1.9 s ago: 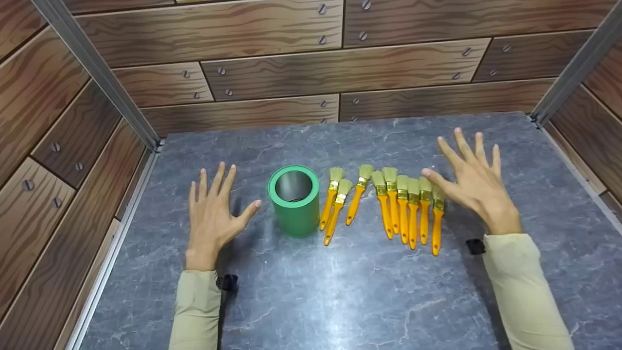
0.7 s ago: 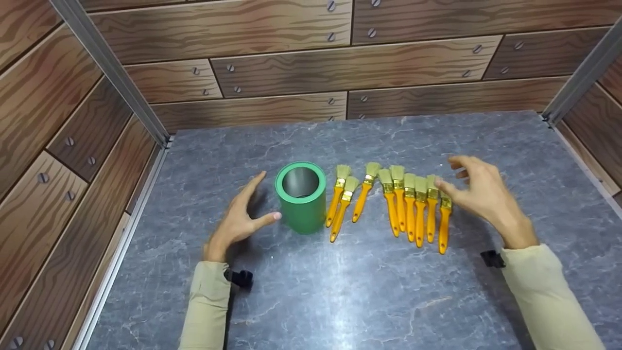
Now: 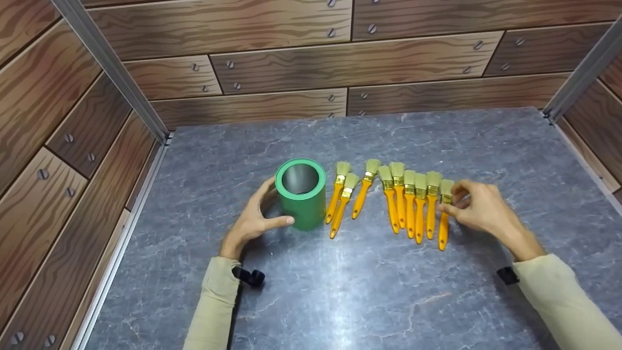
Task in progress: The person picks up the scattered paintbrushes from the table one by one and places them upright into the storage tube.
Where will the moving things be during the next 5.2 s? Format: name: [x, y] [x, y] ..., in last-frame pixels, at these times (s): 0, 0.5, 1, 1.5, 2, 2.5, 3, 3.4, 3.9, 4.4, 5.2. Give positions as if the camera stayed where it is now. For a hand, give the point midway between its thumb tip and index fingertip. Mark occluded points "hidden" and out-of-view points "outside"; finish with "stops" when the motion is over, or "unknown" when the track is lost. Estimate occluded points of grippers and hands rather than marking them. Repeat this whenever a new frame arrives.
orange-handled paintbrush: [445, 213] [446, 213] [448, 214] [449, 210] [440, 193] [406, 169] [377, 155] [353, 147] [324, 143] [300, 153] [292, 188]
right hand: [448, 206] [448, 219] [451, 218] [452, 216] [443, 201] [411, 179] [384, 165] [361, 158] [331, 155] [309, 163] [306, 177]

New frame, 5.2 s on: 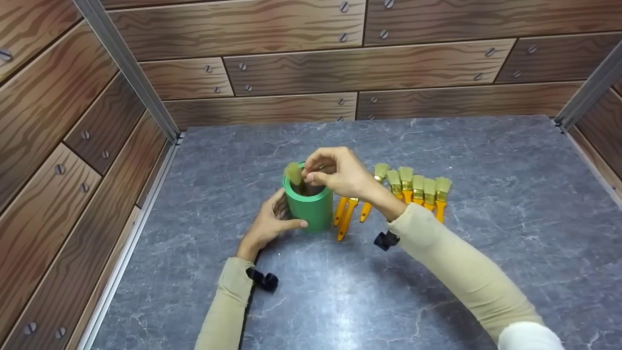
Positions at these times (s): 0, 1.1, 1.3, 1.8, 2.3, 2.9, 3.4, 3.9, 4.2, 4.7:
orange-handled paintbrush: [441, 205] [441, 205] [441, 205] [441, 205] [441, 205] [445, 212] [446, 211] [447, 209] [448, 194] [427, 173]
right hand: [315, 179] [376, 183] [392, 184] [419, 193] [438, 210] [443, 220] [444, 220] [447, 218] [446, 207] [426, 192]

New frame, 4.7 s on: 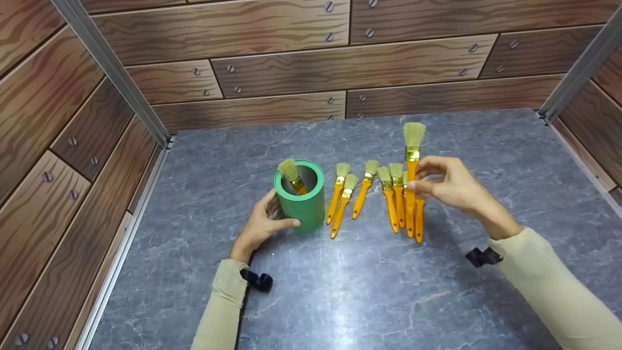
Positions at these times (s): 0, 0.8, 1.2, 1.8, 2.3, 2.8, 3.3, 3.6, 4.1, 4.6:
orange-handled paintbrush: [412, 167] [367, 144] [338, 139] [302, 154] [292, 166] [297, 182] stops
right hand: [415, 186] [371, 163] [346, 160] [311, 169] [304, 178] [305, 177] [326, 176] [345, 175] [380, 179] [402, 190]

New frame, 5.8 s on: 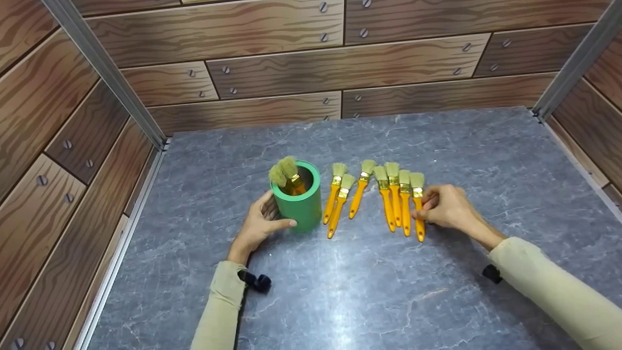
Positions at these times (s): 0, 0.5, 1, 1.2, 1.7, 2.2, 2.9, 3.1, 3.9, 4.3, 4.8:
orange-handled paintbrush: [419, 205] [420, 203] [419, 181] [413, 174] [394, 161] [367, 151] [328, 139] [319, 134] [301, 152] [300, 179] [300, 179]
right hand: [422, 214] [424, 213] [423, 192] [417, 187] [399, 175] [373, 166] [335, 152] [325, 149] [310, 161] [310, 163] [321, 159]

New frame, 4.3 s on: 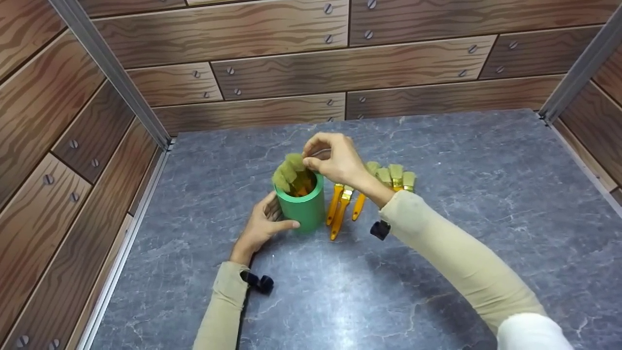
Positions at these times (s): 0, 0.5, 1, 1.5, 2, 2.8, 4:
orange-handled paintbrush: [408, 184] [408, 184] [408, 184] [408, 184] [408, 184] [410, 204] [412, 201]
right hand: [313, 164] [324, 161] [356, 167] [386, 179] [403, 198] [415, 214] [420, 211]

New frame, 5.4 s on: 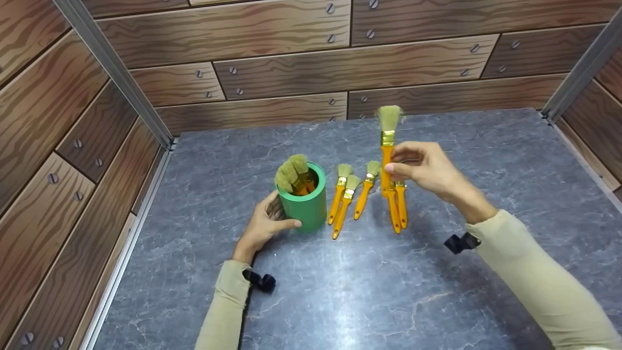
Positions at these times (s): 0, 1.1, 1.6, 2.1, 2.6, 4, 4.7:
orange-handled paintbrush: [387, 152] [336, 142] [313, 145] [307, 156] [300, 188] stops
right hand: [393, 170] [344, 161] [322, 161] [316, 169] [315, 170] [381, 178] [401, 194]

